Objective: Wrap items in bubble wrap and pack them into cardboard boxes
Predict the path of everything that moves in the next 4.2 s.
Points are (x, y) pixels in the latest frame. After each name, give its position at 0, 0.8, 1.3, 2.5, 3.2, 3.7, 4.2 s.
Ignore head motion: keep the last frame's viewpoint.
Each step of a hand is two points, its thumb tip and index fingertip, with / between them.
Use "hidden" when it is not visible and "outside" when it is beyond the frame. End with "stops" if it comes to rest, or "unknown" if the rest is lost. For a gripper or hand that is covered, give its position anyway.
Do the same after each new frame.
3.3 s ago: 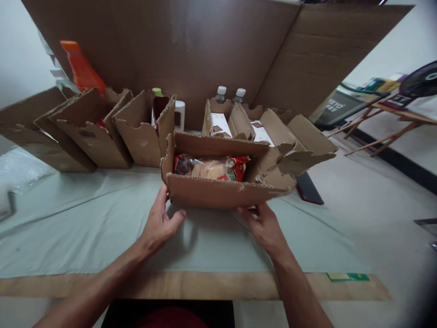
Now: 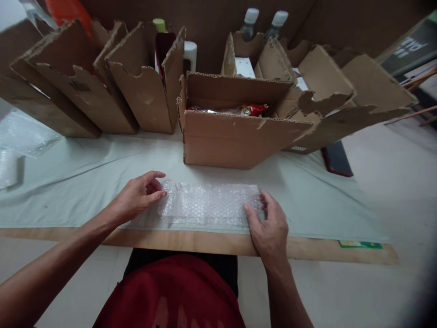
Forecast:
bubble wrap sheet: (210, 203) (210, 195) (210, 195) (190, 200) (147, 190) (147, 186) (149, 184)
left hand: (165, 191)/(165, 179) (195, 222)/(200, 194) (206, 224)/(209, 191) (155, 222)/(155, 191) (130, 217)/(132, 198) (134, 227)/(136, 202) (143, 208)/(147, 192)
right hand: (252, 204)/(261, 193) (231, 205)/(242, 180) (209, 204)/(204, 181) (237, 186)/(228, 169) (162, 251)/(146, 222) (156, 213)/(147, 208) (159, 225)/(149, 216)

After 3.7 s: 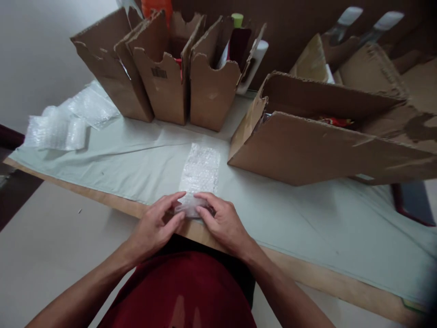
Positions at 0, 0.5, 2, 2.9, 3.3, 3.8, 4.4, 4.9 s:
bubble wrap sheet: (198, 179) (197, 178) (205, 183) (214, 216) (236, 215) outside (329, 158) (356, 145)
left hand: (179, 216)/(183, 193) (184, 200)/(188, 184) (190, 187)/(194, 180) (218, 208)/(210, 180) (230, 221)/(238, 215) (283, 139)/(310, 121) (273, 149)/(290, 151) (266, 154)/(253, 107)
right hand: (200, 208)/(191, 200) (200, 220)/(193, 209) (201, 203)/(199, 194) (218, 214)/(218, 200) (242, 227)/(242, 201) outside (331, 153)/(345, 159) (401, 175)/(411, 154)

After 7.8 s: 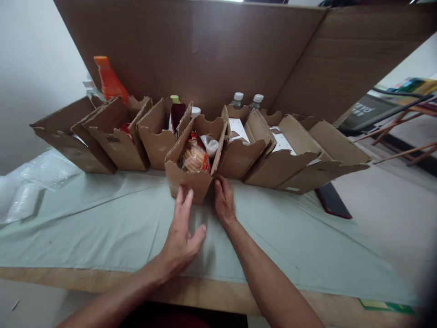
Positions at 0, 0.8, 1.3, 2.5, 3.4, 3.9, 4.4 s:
cardboard box with rice cracker bag: (197, 159) (208, 121) stops
bubble wrap sheet: (210, 145) (209, 126) stops
cardboard box with maroon and white pouch: (162, 135) (162, 135) (155, 136) (217, 174) (226, 174) (220, 173) (220, 173)
bubble wrap sheet: (19, 201) (19, 201) (19, 201) (19, 201) (19, 201) (5, 203) (137, 227)
left hand: (200, 224)/(192, 190) (188, 253)/(199, 239) (167, 236)/(170, 222) (181, 209)/(177, 187) (181, 214)/(176, 186) (19, 207)/(11, 201) (153, 256)/(152, 235)
right hand: (217, 179)/(213, 173) (204, 178)/(201, 171) (169, 146)/(163, 147) (233, 206)/(236, 202) unknown

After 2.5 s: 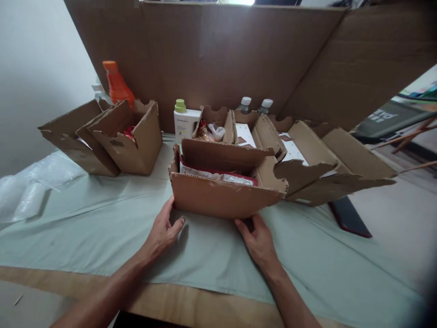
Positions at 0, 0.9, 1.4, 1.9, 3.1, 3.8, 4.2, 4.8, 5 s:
cardboard box with maroon and white pouch: (222, 182) (232, 184) (225, 181) stops
bubble wrap sheet: (24, 200) (24, 200) (20, 200) (140, 233) (187, 249) (187, 249) (186, 268) (137, 250) (132, 240)
left hand: (183, 217)/(180, 193) (182, 222)/(178, 192) (26, 205)/(20, 200) (152, 267)/(151, 244) (197, 255)/(200, 223) (147, 239)/(151, 220) (156, 240)/(157, 235) (154, 209)/(161, 188) (126, 288)/(140, 250)

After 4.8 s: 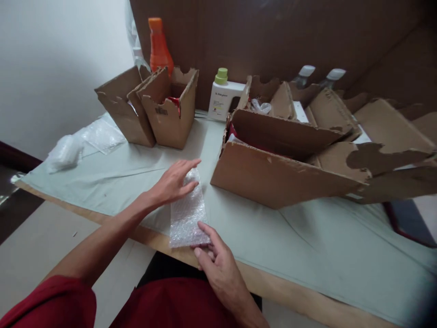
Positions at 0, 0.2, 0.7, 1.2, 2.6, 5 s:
bubble wrap sheet: (188, 211) (184, 202) (183, 194) (180, 193) (182, 203) (269, 146)
left hand: (193, 181)/(200, 162) (172, 241)/(184, 213) (174, 216)/(177, 199) (175, 223)/(179, 209) (166, 213)/(164, 199) (209, 196)/(203, 168)
right hand: (197, 247)/(195, 222) (200, 244)/(195, 225) (211, 234)/(205, 222) (195, 221)/(185, 215) (194, 219)/(190, 210) unknown

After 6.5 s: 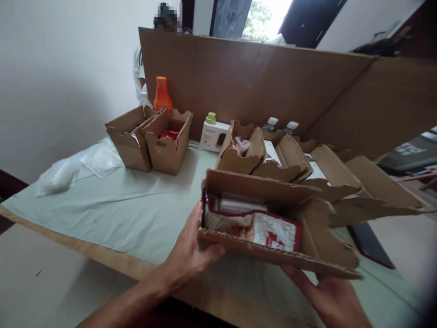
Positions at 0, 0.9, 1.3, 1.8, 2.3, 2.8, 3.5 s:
cardboard box with maroon and white pouch: (266, 226) (189, 172) (205, 157) (208, 145) stops
bubble wrap sheet: (240, 204) (179, 172) (196, 152) (203, 143) hidden hidden hidden
cardboard box with red packet: (169, 141) (169, 141) (169, 141) (169, 141) (172, 141) (179, 194) (222, 197)
left hand: (226, 242)/(208, 197) (190, 231)/(172, 202) (208, 200)/(198, 173) (210, 197)/(206, 180) (169, 255)/(180, 242) (137, 236)/(109, 215) (185, 214)/(180, 194)
right hand: (282, 254)/(285, 226) (213, 181)/(210, 171) (213, 188)/(211, 185) (213, 187)/(212, 185) (173, 154)/(172, 139) (214, 202)/(208, 201) (238, 231)/(240, 224)

